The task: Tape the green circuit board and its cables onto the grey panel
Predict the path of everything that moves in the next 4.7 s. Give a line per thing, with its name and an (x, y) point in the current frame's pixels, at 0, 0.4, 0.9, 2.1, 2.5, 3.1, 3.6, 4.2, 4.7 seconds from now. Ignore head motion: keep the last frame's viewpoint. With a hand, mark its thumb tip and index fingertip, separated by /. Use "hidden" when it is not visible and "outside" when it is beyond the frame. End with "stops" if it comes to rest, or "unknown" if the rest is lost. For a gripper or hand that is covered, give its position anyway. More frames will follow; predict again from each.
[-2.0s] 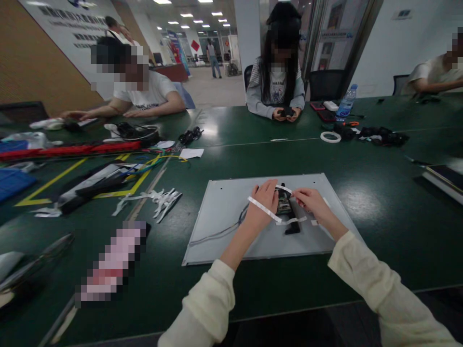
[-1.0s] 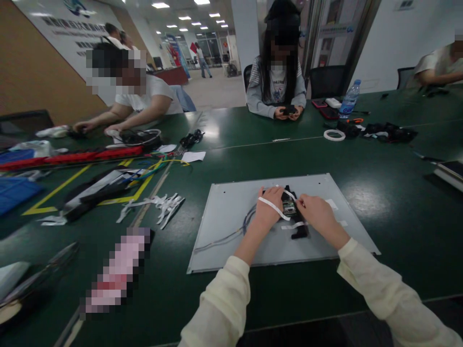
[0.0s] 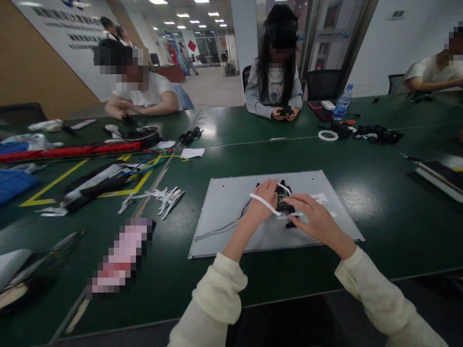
long white tape strip: (265, 203) (257, 216) (250, 222) (246, 204) (246, 204) (247, 208) stops
left hand: (274, 193)/(280, 182) (273, 206)/(280, 193) (268, 210)/(272, 198) (239, 231)/(244, 215) (239, 228)/(246, 214) (244, 210)/(249, 198) (249, 215)/(252, 200) (243, 201)/(244, 188) (240, 199)/(237, 184)
right hand: (294, 216)/(286, 201) (277, 237)/(271, 234) (270, 242)/(262, 239) (252, 219)/(247, 216) (251, 221)/(246, 219) (249, 226)/(247, 224) (249, 249)/(248, 235) (255, 265)/(249, 257) (255, 256)/(241, 241)

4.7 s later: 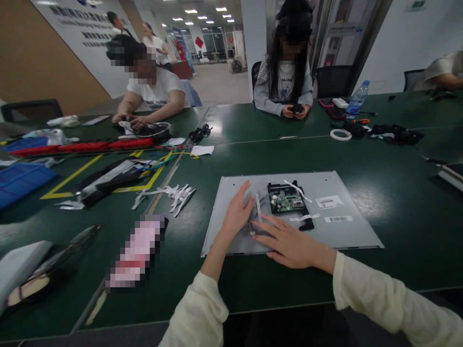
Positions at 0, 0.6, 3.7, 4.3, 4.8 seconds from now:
grey panel: (285, 212) (323, 201) (381, 184) stops
green circuit board with cables: (287, 200) (287, 200) hidden hidden (390, 152)
curved white tape strip: (298, 190) (298, 190) hidden hidden (412, 155)
short white tape strip: (305, 217) (305, 217) hidden hidden (387, 175)
left hand: (253, 198)/(250, 182) (241, 195)/(239, 182) (254, 205)/(259, 204) stops
right hand: (271, 256)/(256, 240) (281, 208)/(274, 193) unknown

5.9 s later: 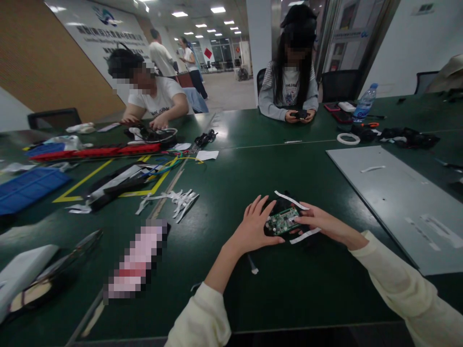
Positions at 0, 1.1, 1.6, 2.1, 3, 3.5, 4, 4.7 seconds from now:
grey panel: (399, 194) (399, 194) (399, 194) (399, 194) (399, 194) (399, 194) (398, 198) (368, 200)
green circuit board with cables: (284, 221) (285, 220) (283, 222) (284, 222) (286, 222) (287, 221) (283, 220) (280, 212)
long white tape strip: (373, 169) (373, 169) (373, 165) (372, 159) (258, 245) (255, 243) (254, 241) (251, 239)

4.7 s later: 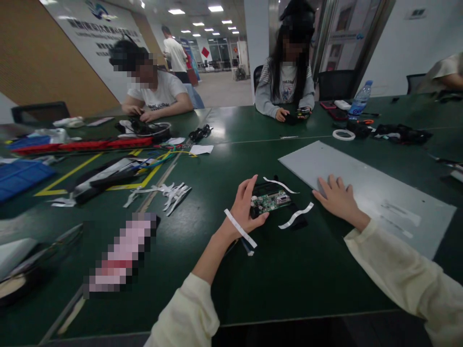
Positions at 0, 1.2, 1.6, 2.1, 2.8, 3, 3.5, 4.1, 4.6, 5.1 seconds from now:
grey panel: (362, 193) (291, 222) (285, 218) stops
green circuit board with cables: (271, 201) (279, 203) (283, 207) (283, 204) stops
long white tape strip: (240, 228) (250, 229) (252, 225) (252, 217) (252, 216) (251, 216) (252, 216) (251, 217) (273, 201) (273, 201)
curved white tape strip: (281, 184) (287, 190) (296, 195) stops
short white tape strip: (297, 215) (304, 222) stops
left hand: (269, 213)/(257, 176) (274, 217)/(271, 182) (277, 227)/(278, 186) (277, 223)/(275, 181) (277, 221)/(275, 183) (277, 221)/(275, 182) (275, 220)/(276, 183) (276, 223)/(274, 181) (288, 190)/(293, 184) (287, 192)/(292, 185)
right hand: (316, 192)/(320, 180) (287, 307)/(263, 291) (283, 297)/(265, 290) (317, 189)/(310, 181) (307, 198)/(304, 190) (306, 199)/(302, 190) (308, 199)/(302, 191) (312, 196)/(304, 188) (314, 197)/(302, 190) (315, 216)/(300, 205)

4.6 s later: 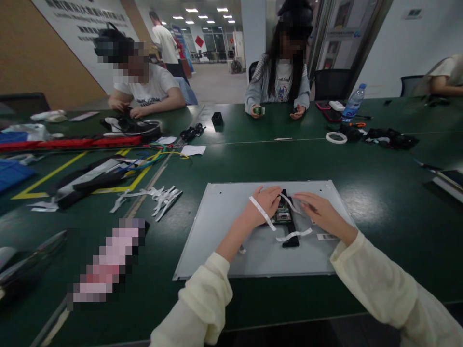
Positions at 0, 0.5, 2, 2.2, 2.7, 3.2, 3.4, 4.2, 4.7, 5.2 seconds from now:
long white tape strip: (263, 213) (263, 213) (256, 247) (261, 251) (271, 254) (276, 256) (276, 256) (265, 260) (254, 273) (263, 216)
short white tape strip: (294, 234) (294, 234) (293, 236) (295, 236) (297, 231) (296, 232) (296, 232) (293, 236) (286, 240) (286, 240)
left hand: (279, 198)/(284, 191) (278, 199)/(283, 192) (280, 220)/(285, 217) (282, 221)/(290, 216) (287, 230)/(286, 237) (286, 232)/(284, 235) (285, 232)/(283, 234) (274, 238)/(273, 238) (276, 243)/(273, 248) (239, 244)/(234, 226)
right hand: (303, 206)/(292, 198) (304, 225)/(290, 213) (308, 230)/(308, 234) (309, 230)/(308, 232) (310, 228)/(306, 223) (305, 229)/(304, 225) (303, 230)/(302, 226) (306, 250)/(301, 233) (287, 292)/(277, 294) (280, 236)/(273, 228)

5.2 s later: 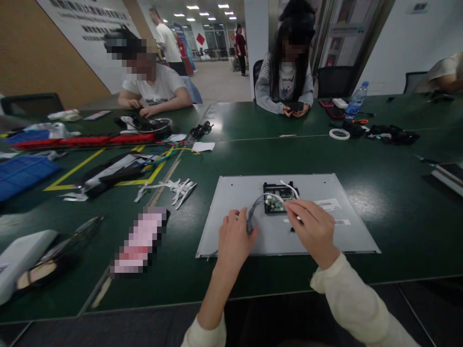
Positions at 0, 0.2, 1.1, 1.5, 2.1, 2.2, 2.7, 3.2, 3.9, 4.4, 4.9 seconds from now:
long white tape strip: (276, 198) (267, 183) (246, 202) (246, 203) (247, 204) (247, 204) (248, 211) (244, 206) (245, 205) (246, 205) (247, 199)
left hand: (252, 226)/(247, 210) (242, 223)/(245, 213) (241, 216)/(246, 209) (241, 216)/(247, 204) (246, 213)/(249, 200) (247, 212)/(249, 199) (246, 206)/(249, 195) (244, 204)/(248, 200) (242, 205)/(250, 197) (243, 204)/(250, 195) (237, 190)/(242, 184)
right hand: (291, 213)/(284, 207) (277, 199)/(271, 193) (252, 220)/(251, 221) (252, 221)/(250, 222) (249, 234)/(247, 221) (247, 244)/(246, 222) (255, 261)/(246, 238) (249, 260)/(235, 236) (250, 260)/(235, 236) (251, 260)/(235, 238) (250, 251)/(236, 232)

